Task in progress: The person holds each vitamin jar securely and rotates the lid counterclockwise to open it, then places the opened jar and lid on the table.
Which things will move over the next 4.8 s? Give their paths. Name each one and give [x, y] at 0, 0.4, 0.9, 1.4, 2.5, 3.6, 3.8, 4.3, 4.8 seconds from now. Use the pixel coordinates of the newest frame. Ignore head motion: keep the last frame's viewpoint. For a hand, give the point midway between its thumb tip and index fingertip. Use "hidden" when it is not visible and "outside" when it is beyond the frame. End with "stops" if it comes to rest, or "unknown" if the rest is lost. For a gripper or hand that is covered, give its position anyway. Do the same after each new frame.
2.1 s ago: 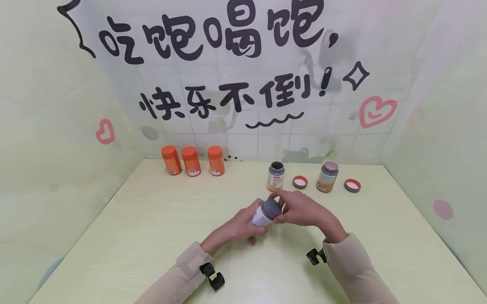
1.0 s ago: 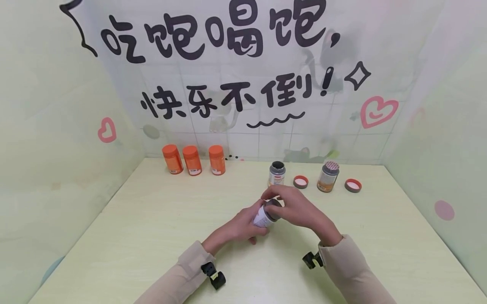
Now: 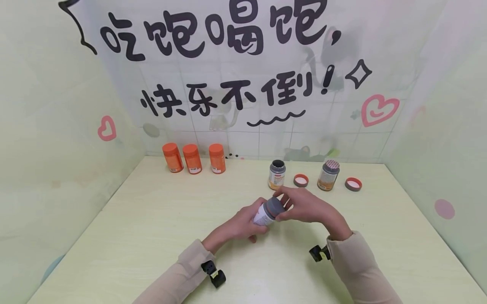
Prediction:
gray vitamin jar with white label: [263, 218] [262, 218] [263, 218] [262, 218] [262, 219] [243, 183] [235, 174] stops
gray lid with red inner rim: [275, 206] [275, 207] [275, 207] [274, 207] [275, 207] [284, 202] [284, 204] [279, 197] [256, 182]
left hand: [264, 219] [264, 219] [264, 219] [264, 219] [264, 219] [242, 181] [235, 171] [232, 169] [230, 173]
right hand: [268, 208] [270, 210] [269, 210] [261, 206] [266, 209] [275, 205] [274, 206] [269, 197] [246, 183]

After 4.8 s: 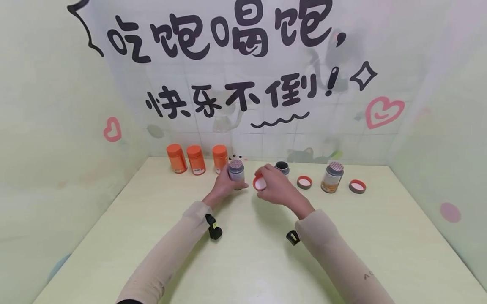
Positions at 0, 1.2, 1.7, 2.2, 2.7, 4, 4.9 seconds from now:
orange vitamin jar: [221, 160] [221, 160] [221, 160] [222, 163] [213, 173] [261, 214] [271, 220]
orange screw lid: [220, 149] [220, 149] [220, 149] [221, 151] [210, 158] [265, 198] [279, 207]
left hand: [234, 174] [206, 164] [212, 157] [216, 157] [206, 161] [264, 205] [274, 220]
right hand: [250, 185] [246, 182] [253, 190] [266, 199] [267, 198] [266, 192] [272, 211]

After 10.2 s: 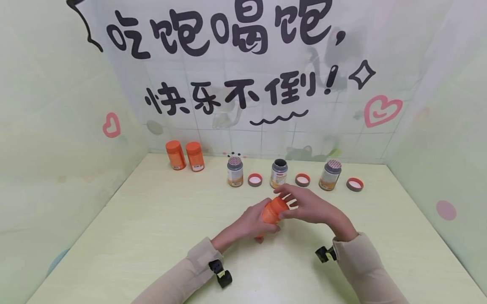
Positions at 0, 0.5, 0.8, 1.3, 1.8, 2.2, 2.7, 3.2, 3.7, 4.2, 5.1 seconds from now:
orange vitamin jar: [269, 216] [269, 216] [269, 216] [270, 216] [288, 208] [319, 199] [346, 198] [345, 198] stops
orange screw lid: [279, 204] [280, 205] [280, 205] [284, 203] [330, 182] [362, 176] [375, 174] [380, 178] [377, 186] [370, 198] [365, 207]
left hand: [272, 219] [272, 219] [273, 216] [272, 219] [288, 210] [314, 198] [337, 196] [337, 198] [320, 200] [269, 192] [188, 163]
right hand: [270, 204] [269, 206] [266, 207] [272, 205] [314, 187] [343, 179] [358, 177] [361, 179] [362, 186] [356, 195] [353, 205]

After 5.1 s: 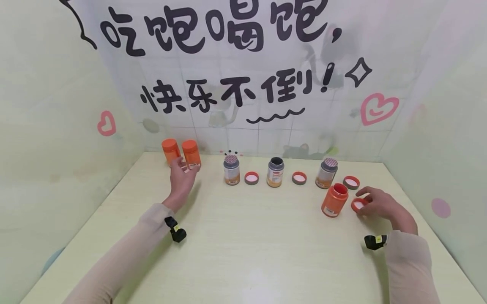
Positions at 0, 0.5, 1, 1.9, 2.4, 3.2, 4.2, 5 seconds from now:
orange vitamin jar: [193, 157] [193, 157] [193, 157] [197, 174] [224, 189] [261, 211] [267, 218] [266, 215]
orange screw lid: [189, 145] [190, 146] [190, 145] [194, 160] [225, 173] [270, 197] [276, 208] [274, 202]
left hand: [184, 162] [185, 154] [186, 150] [192, 162] [227, 181] [266, 208] [270, 218] [268, 216]
right hand: [349, 203] [355, 194] [354, 180] [330, 178] [314, 183] [280, 190] [268, 206] [267, 206]

